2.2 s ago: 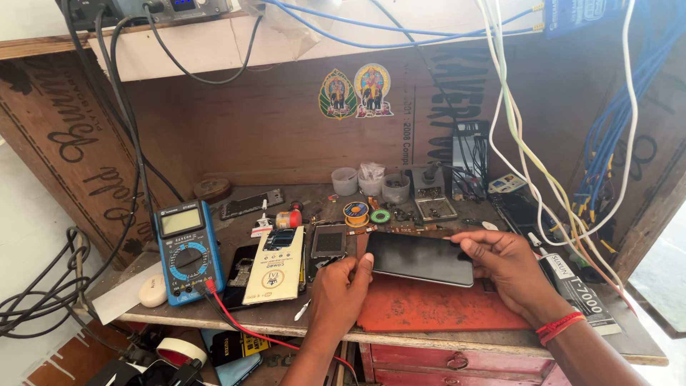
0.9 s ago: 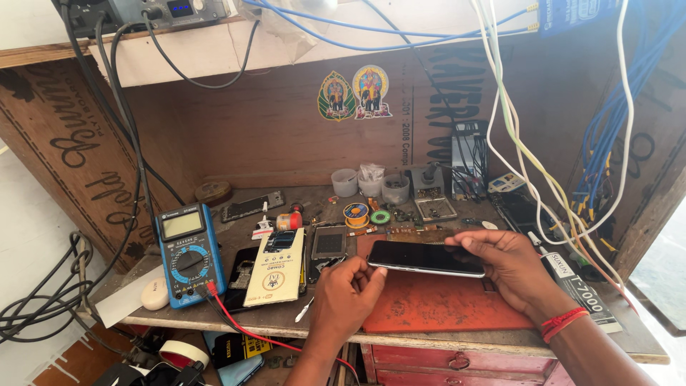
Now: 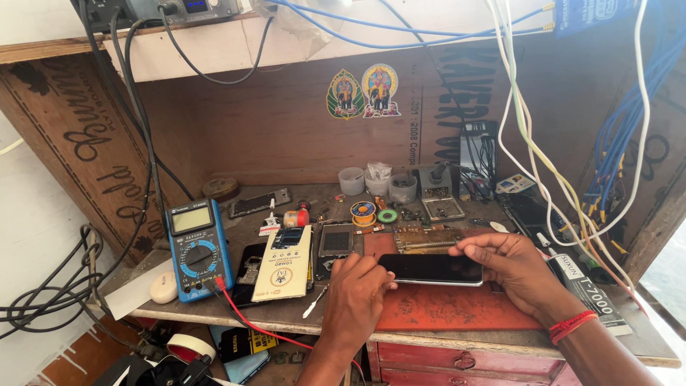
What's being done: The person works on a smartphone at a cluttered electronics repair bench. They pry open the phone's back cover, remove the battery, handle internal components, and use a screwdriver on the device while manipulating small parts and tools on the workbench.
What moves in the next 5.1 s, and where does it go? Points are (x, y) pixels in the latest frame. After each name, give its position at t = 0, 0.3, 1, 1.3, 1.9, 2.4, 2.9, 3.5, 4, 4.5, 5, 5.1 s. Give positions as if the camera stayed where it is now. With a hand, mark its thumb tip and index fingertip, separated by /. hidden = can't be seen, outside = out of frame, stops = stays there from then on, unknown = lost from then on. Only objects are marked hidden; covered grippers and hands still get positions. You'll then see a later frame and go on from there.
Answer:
black smartphone with open back: (430, 269) (426, 263) (423, 263) (418, 269) (412, 278) (412, 281) (413, 272) (415, 276) (418, 273) (417, 269) stops
left hand: (391, 283)/(387, 283) (383, 280)/(381, 280) (397, 273)/(390, 265) (398, 275)/(391, 268) (401, 283)/(392, 277) (398, 286)/(388, 284) (399, 280)/(386, 270) (404, 283)/(386, 277) (400, 279)/(379, 272) (399, 279)/(367, 268) (404, 286)/(385, 275) (402, 286)/(385, 278)
right hand: (473, 248)/(461, 247) (476, 260)/(458, 250) (463, 255)/(453, 250) (424, 285)/(422, 259) (412, 285)/(413, 271) (419, 289)/(418, 279) (413, 279)/(420, 271) (420, 284)/(423, 275) (414, 284)/(426, 263) (417, 278)/(428, 266) (425, 280)/(428, 273) (428, 278)/(428, 274)

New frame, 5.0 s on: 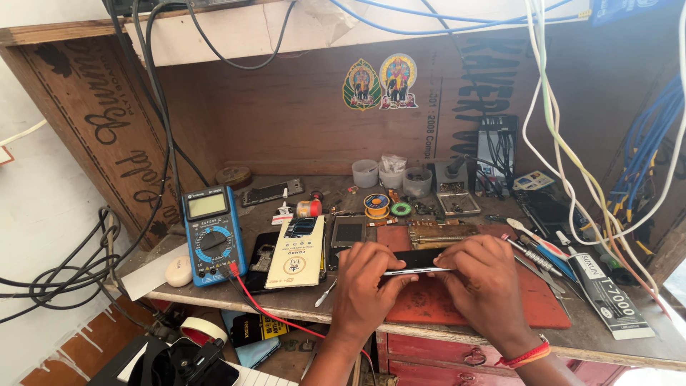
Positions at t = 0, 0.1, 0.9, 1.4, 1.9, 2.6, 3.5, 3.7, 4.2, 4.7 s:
black smartphone with open back: (427, 263) (427, 260) (429, 253) (435, 246) (434, 243) (433, 248) (424, 266) (424, 266) (427, 258) (425, 267)
left hand: (417, 280)/(398, 268) (415, 280)/(398, 271) (422, 277)/(376, 244) (421, 277)/(389, 233) (416, 275)/(387, 235) (406, 262)/(387, 236) (382, 245)/(374, 261) (381, 245)/(374, 263) (373, 239)/(370, 268) (405, 260)/(403, 263)
right hand: (438, 274)/(442, 267) (441, 273)/(442, 268) (448, 266)/(453, 266) (449, 263)/(456, 267) (450, 259)/(459, 250) (448, 257)/(454, 241) (414, 295)/(431, 235) (415, 302)/(422, 236) (420, 288)/(435, 227) (417, 296)/(423, 237)

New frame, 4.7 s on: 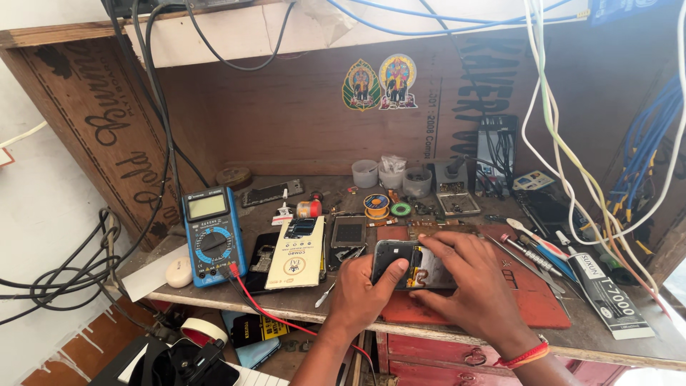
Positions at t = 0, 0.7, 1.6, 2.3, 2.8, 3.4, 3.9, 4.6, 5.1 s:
black smartphone with open back: (424, 267) (408, 247) (408, 269) (428, 292) (436, 292) stops
left hand: (405, 260)/(403, 263) (373, 244)/(384, 259) (351, 236)/(371, 246) (342, 233)/(369, 237) (356, 237)/(374, 247) (366, 239)/(377, 249) (326, 233)/(344, 249) (365, 244)/(356, 274) (372, 250)/(362, 276)
right hand: (417, 297)/(422, 237) (462, 242)/(453, 245) (417, 304)/(425, 240) (436, 321)/(434, 262) (441, 322)/(438, 264) (491, 256)/(484, 245) (513, 246)/(486, 252) (587, 248)/(541, 253) (579, 245)/(538, 249)

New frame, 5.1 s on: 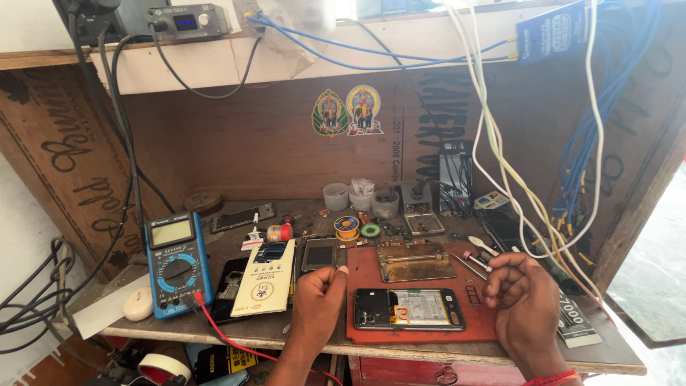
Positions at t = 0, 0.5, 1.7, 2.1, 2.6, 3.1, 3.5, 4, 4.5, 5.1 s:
small black camera lens cover: hidden hidden hidden hidden hidden hidden (320, 257) (374, 281) (368, 312) (372, 314)
left hand: (344, 272)/(333, 299) (329, 265)/(324, 295) (315, 228)/(314, 250) (318, 262)/(315, 235) (318, 266)/(321, 246) (310, 285)/(302, 273) (316, 271)/(310, 255) (372, 293)/(366, 277) (362, 329)/(363, 311) (357, 319)/(365, 310)
right hand: (534, 260)/(499, 264) (519, 259)/(498, 253) (467, 271)/(450, 274) (459, 276)/(445, 282) (459, 279)/(444, 286) (458, 279)/(444, 286) stops

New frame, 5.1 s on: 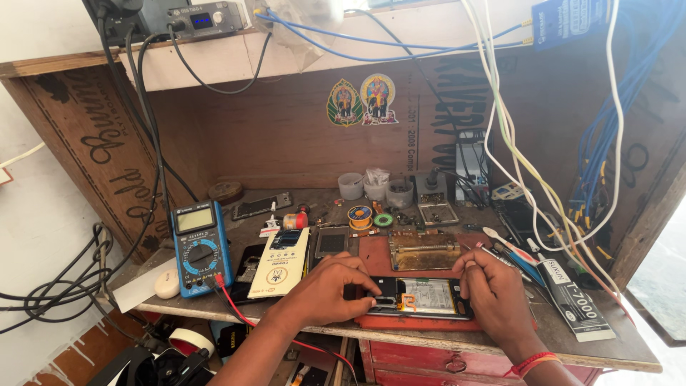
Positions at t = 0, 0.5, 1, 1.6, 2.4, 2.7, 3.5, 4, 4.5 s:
left hand: (368, 305)/(376, 297) (369, 308)/(373, 302) (379, 310)/(378, 303) (371, 299)/(381, 302) (329, 253)/(330, 225) (328, 262)/(329, 233) (329, 261)/(335, 234) (332, 243)/(331, 235) (329, 260)/(335, 238)

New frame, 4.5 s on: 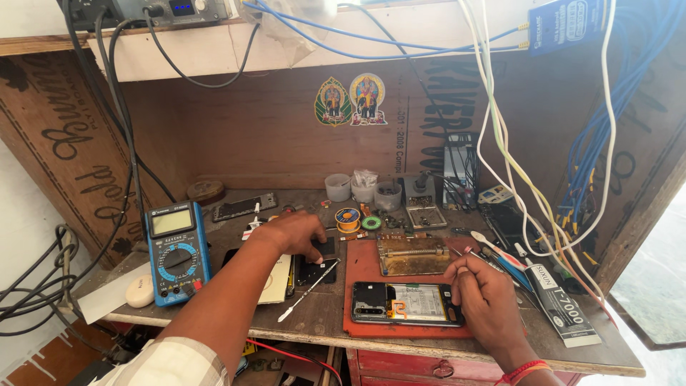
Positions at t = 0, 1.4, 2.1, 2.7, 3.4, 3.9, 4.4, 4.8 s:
thin square silver-backed panel: (324, 247) (324, 246) (380, 232) (421, 260) (418, 264) (412, 290) (415, 294) (414, 297)
left hand: (315, 263)/(321, 241) (320, 262)/(318, 242) (355, 217)/(358, 222) (384, 247)/(394, 250) (387, 276)/(384, 266) (360, 265)/(369, 263) (373, 276)/(382, 277) (378, 279)/(385, 276)
right hand: (464, 271)/(449, 279) (464, 270)/(450, 278) (444, 275)/(463, 244) (425, 293)/(444, 242) (424, 295)/(438, 253) (430, 310)/(432, 280) (437, 312)/(435, 284) (433, 315)/(433, 287)

